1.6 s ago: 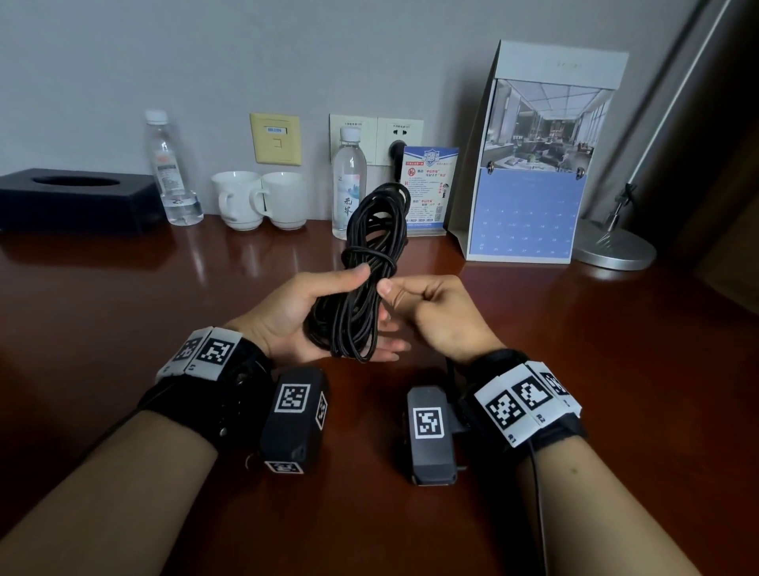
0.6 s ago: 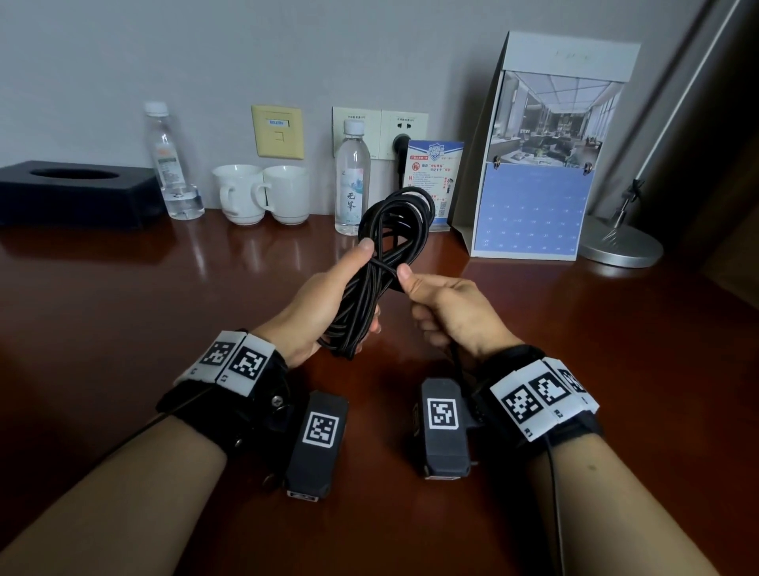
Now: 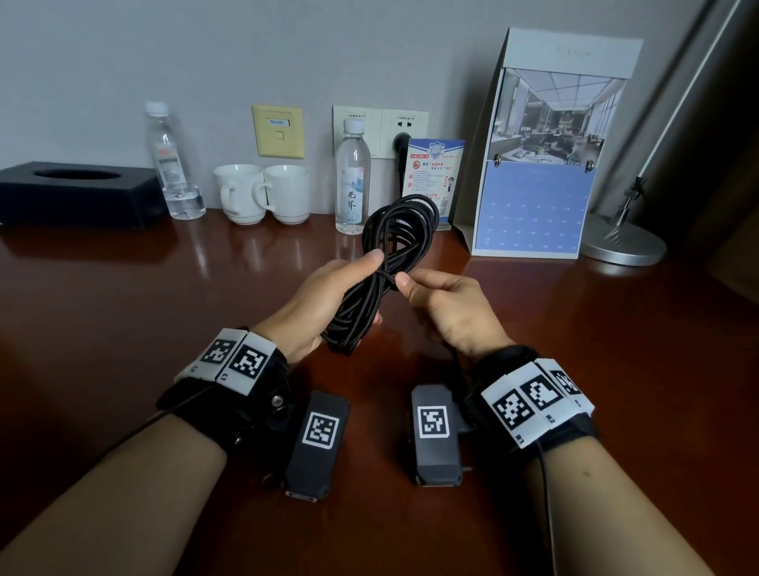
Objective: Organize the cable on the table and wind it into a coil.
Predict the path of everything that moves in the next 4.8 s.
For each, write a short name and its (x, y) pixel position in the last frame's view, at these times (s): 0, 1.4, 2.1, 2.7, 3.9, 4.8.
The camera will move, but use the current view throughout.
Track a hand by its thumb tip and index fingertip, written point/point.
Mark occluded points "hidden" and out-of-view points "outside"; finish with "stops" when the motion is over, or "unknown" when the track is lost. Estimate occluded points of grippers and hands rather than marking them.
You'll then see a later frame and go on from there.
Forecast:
black coiled cable: (379, 273) (377, 261) (368, 261) (360, 251) (369, 257) (368, 263)
left hand: (388, 254)/(388, 287) (383, 291)/(390, 294) (364, 263)/(385, 266) (360, 259)/(375, 265) (369, 282)/(389, 247) (394, 281)/(383, 217)
right hand: (403, 277)/(393, 275) (377, 277)/(373, 275) (385, 272)/(381, 266) (389, 264)/(382, 255) (403, 254)/(386, 254) (390, 268)/(384, 277)

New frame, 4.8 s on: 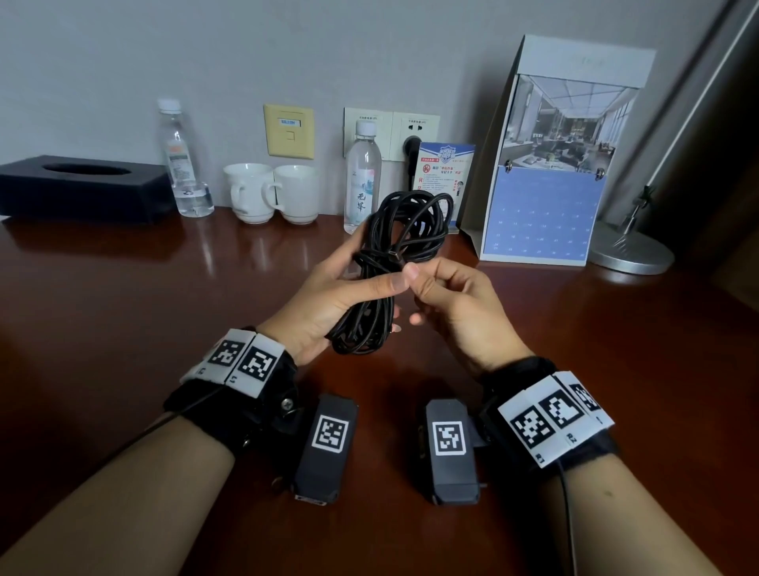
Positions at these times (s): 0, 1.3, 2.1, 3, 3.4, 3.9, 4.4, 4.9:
black coiled cable: (383, 266) (394, 266) (390, 262) (396, 282) stops
left hand: (410, 285)/(398, 220) (397, 268)/(403, 258) (409, 279)/(406, 260) (400, 272)/(412, 288) (396, 264)/(404, 277) (401, 257)/(408, 272) (393, 270)/(402, 277) (399, 276)/(407, 282)
right hand: (404, 271)/(399, 281) (395, 277)/(399, 293) (399, 272)/(403, 258) (400, 282)/(419, 288) (402, 274)/(410, 272) (406, 266)/(418, 262) (410, 270)/(405, 267) (407, 280)/(404, 280)

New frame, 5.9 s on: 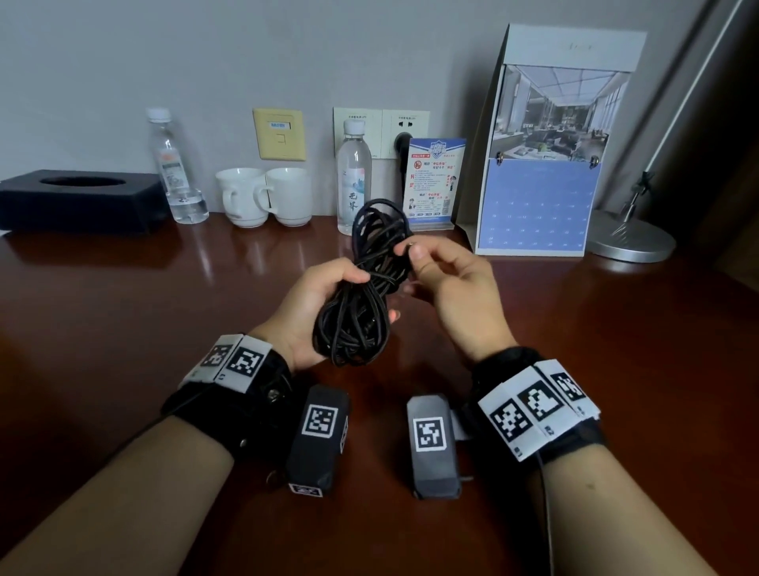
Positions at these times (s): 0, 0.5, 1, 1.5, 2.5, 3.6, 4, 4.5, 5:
black coiled cable: (370, 283) (364, 280) (353, 277) (365, 274) (376, 273) (361, 278) (364, 280) (366, 269) (371, 281)
left hand: (370, 280)/(399, 280) (381, 258)/(388, 278) (372, 248)/(377, 278) (348, 266)/(387, 265) (383, 252)/(372, 263) (373, 274)/(372, 262) (373, 256)/(377, 259) (387, 245)/(371, 252) (388, 247)/(375, 265)
right hand: (410, 250)/(395, 253) (445, 222)/(425, 236) (445, 223)/(423, 238) (397, 258)/(387, 236) (383, 281)/(399, 269) (384, 271)/(392, 273) (387, 264)/(396, 263) (390, 260)/(395, 256) (379, 268)/(387, 261)

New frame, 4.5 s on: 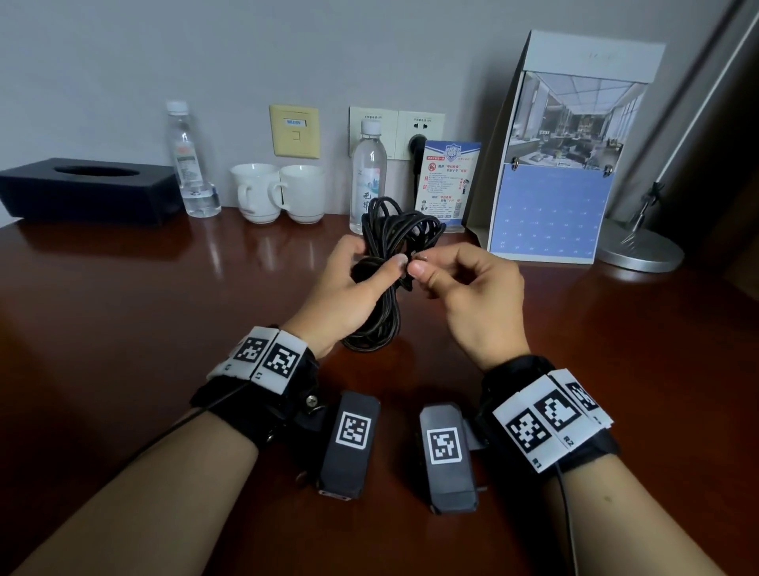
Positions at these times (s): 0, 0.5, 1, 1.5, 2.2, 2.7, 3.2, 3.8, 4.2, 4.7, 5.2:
black coiled cable: (387, 268) (392, 281) (390, 275) (396, 277) (405, 277) (365, 269) (367, 277) (355, 287) (350, 288) (353, 296) (352, 290)
left hand: (410, 245)/(391, 252) (411, 248)/(396, 266) (382, 232)/(389, 257) (396, 234)/(411, 247) (417, 241)/(425, 245) (369, 237)/(381, 241) (337, 214)/(327, 211) (289, 228)/(283, 238) (279, 241)/(276, 245) (274, 254)/(278, 257) (327, 212)/(334, 228)
right hand: (411, 261)/(417, 257) (400, 268)/(410, 262) (392, 265)/(419, 259) (387, 260)/(393, 246) (375, 290)/(403, 245) (360, 301)/(392, 267) (384, 334)/(391, 263) (411, 248)/(374, 283) (396, 279)/(388, 283) (365, 331)/(381, 272) (365, 331)/(377, 292)

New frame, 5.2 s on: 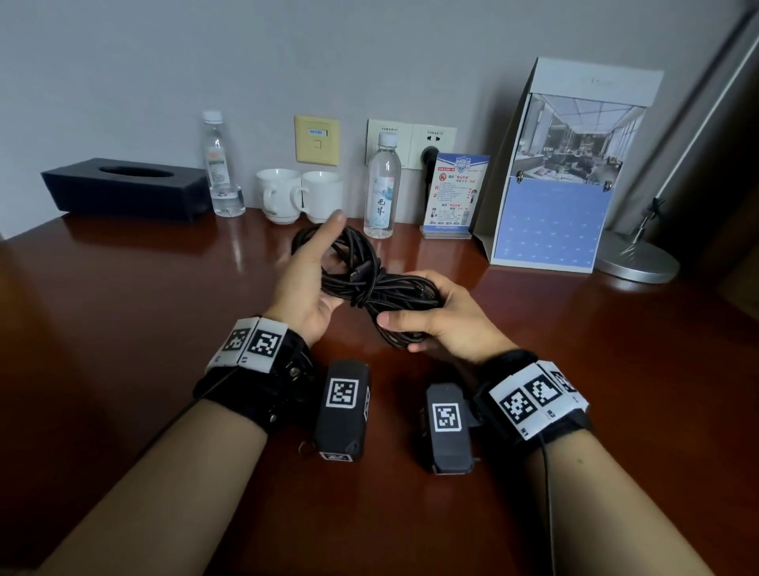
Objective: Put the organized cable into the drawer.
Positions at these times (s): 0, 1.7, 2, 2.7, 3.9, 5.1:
black coiled cable: (368, 286) outside outside outside outside outside
right hand: (377, 323)/(389, 290) outside outside outside outside outside

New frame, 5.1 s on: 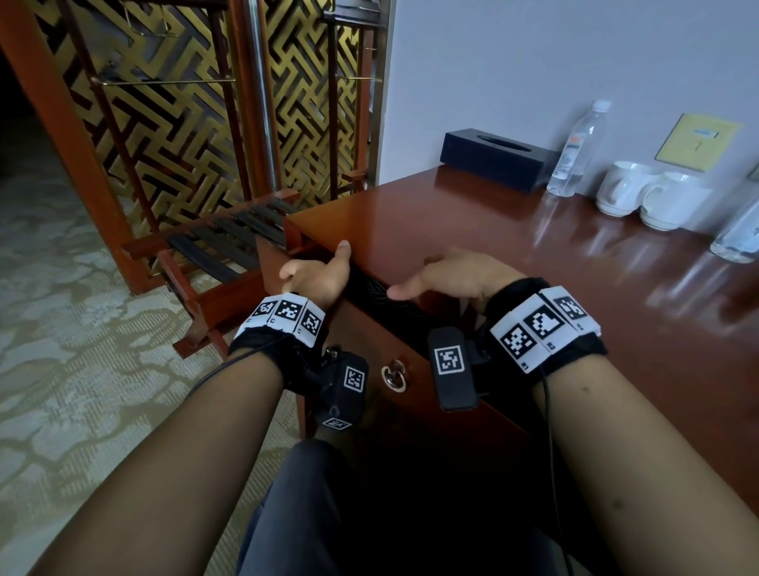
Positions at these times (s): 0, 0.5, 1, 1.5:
wooden drawer with ring pull: (394, 367) (408, 354) (404, 336) (413, 339)
left hand: (342, 240)/(283, 275) (372, 241)/(297, 265) (374, 243)/(311, 260) (375, 253)/(347, 223)
right hand: (386, 296)/(416, 276) (396, 330)/(418, 254) (411, 313)/(420, 254) (399, 280)/(411, 251)

